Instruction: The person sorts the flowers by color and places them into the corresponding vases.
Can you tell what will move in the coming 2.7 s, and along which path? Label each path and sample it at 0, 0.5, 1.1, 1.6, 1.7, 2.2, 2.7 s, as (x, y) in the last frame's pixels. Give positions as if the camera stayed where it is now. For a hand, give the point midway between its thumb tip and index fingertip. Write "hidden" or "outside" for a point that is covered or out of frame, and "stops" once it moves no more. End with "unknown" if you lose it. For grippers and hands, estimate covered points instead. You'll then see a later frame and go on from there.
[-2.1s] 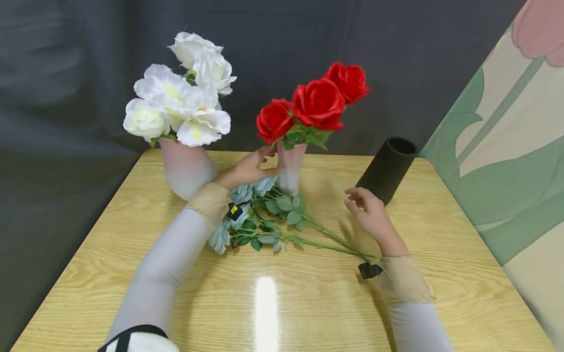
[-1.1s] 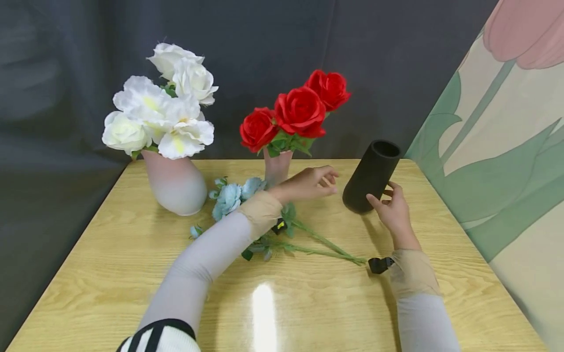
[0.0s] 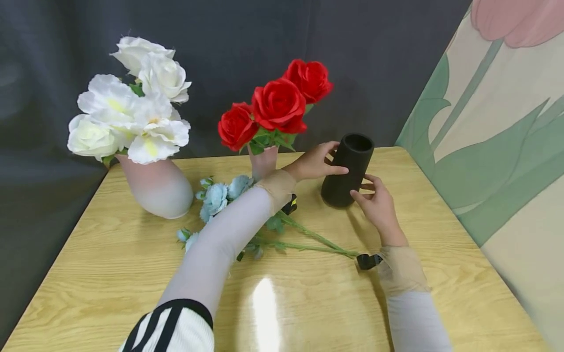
light blue peony stem: (256, 246) (256, 246) (256, 246) (253, 246) (256, 247) (267, 250) (307, 269)
right hand: (365, 181) (357, 196) (306, 236) (301, 251) (303, 250) (320, 245) (355, 244)

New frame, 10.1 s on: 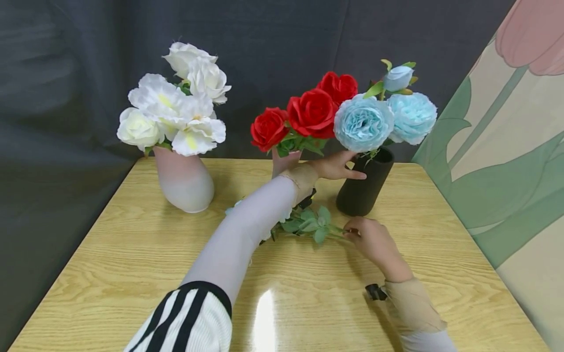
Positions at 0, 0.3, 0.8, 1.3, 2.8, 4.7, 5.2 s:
light blue peony stem: (304, 225) (310, 232) (325, 239) (338, 241) (378, 174) hidden (453, 122)
left hand: (375, 158) (375, 158) (375, 158) (375, 158) (293, 127) (371, 162) (371, 163)
right hand: (351, 235) (358, 239) (376, 242) (389, 241) (421, 175) unknown

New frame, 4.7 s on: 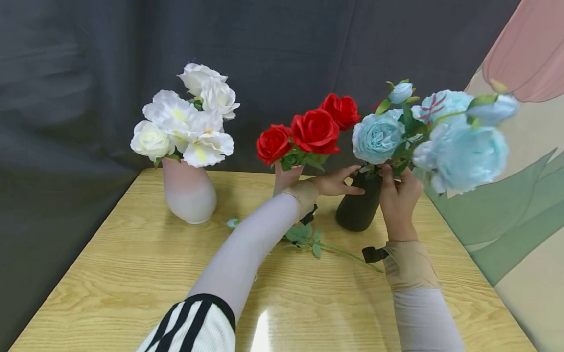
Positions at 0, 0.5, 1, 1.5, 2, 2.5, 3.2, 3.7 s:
light blue peony stem: (301, 238) (301, 238) (301, 238) (301, 238) (301, 238) (303, 232) (312, 236) (323, 244)

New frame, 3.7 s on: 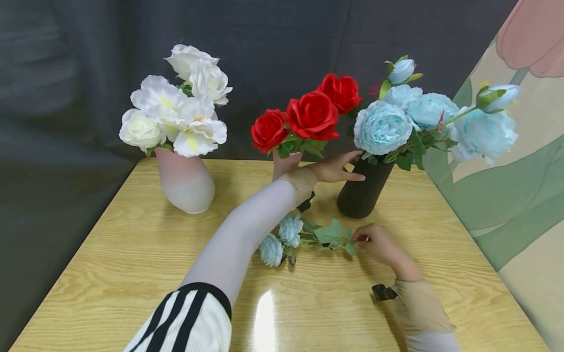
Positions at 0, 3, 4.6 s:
light blue peony stem: (321, 238) (331, 155) (370, 111)
right hand: (359, 245) (385, 153) (389, 144)

